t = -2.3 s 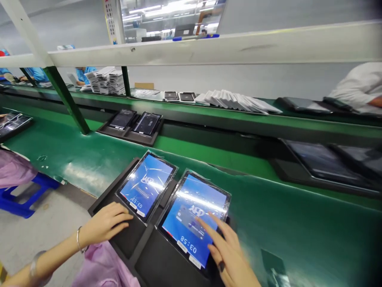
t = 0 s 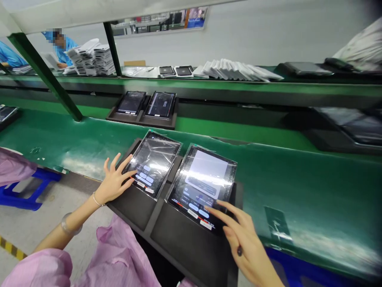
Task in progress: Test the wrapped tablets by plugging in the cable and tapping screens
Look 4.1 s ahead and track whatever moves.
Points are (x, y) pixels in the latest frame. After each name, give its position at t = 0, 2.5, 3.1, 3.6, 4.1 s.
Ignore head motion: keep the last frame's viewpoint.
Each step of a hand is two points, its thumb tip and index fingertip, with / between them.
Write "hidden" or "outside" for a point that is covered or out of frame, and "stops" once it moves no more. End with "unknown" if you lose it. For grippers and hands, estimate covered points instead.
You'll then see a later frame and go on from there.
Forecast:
black plug-in cable: (240, 250) (239, 159) (206, 224) (221, 226) (242, 161)
left hand: (132, 178)/(138, 173) (156, 133)/(156, 134) (151, 130)/(149, 126) (138, 164)/(139, 139) (159, 131)/(153, 136)
right hand: (225, 225)/(210, 210) (225, 154)/(222, 160) (195, 210)/(183, 204) (205, 210)/(190, 201) (229, 152)/(238, 167)

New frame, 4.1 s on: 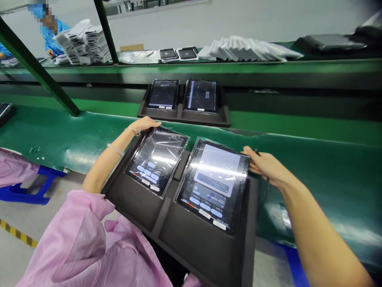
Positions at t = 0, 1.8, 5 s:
black tray with two wrapped tablets: (178, 188) (176, 190) (94, 147)
black tray with two wrapped tablets: (184, 101) (184, 101) (258, 119)
black plug-in cable: (257, 154) (272, 171) hidden
left hand: (163, 123)/(156, 129) (144, 135)/(144, 132) (241, 138)/(241, 138)
right hand: (241, 144)/(252, 160) (255, 167)/(248, 172) unknown

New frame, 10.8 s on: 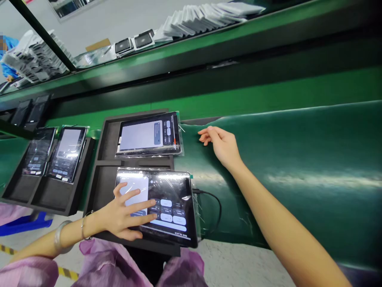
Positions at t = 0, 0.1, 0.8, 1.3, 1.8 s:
left hand: (141, 235)/(154, 218) (143, 233)/(155, 217) (164, 247)/(181, 223) (170, 236)/(185, 218) (197, 239)/(204, 205)
right hand: (209, 125)/(200, 135) (209, 125)/(199, 135) (209, 126)/(200, 135) (173, 124)/(169, 127) (199, 187)/(214, 203)

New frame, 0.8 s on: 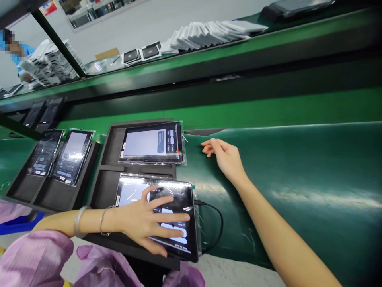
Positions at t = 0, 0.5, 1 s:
left hand: (162, 258)/(181, 235) (169, 248)/(185, 230) (197, 253)/(205, 217)
right hand: (211, 138)/(202, 146) (176, 134)/(172, 136) (201, 198)/(215, 216)

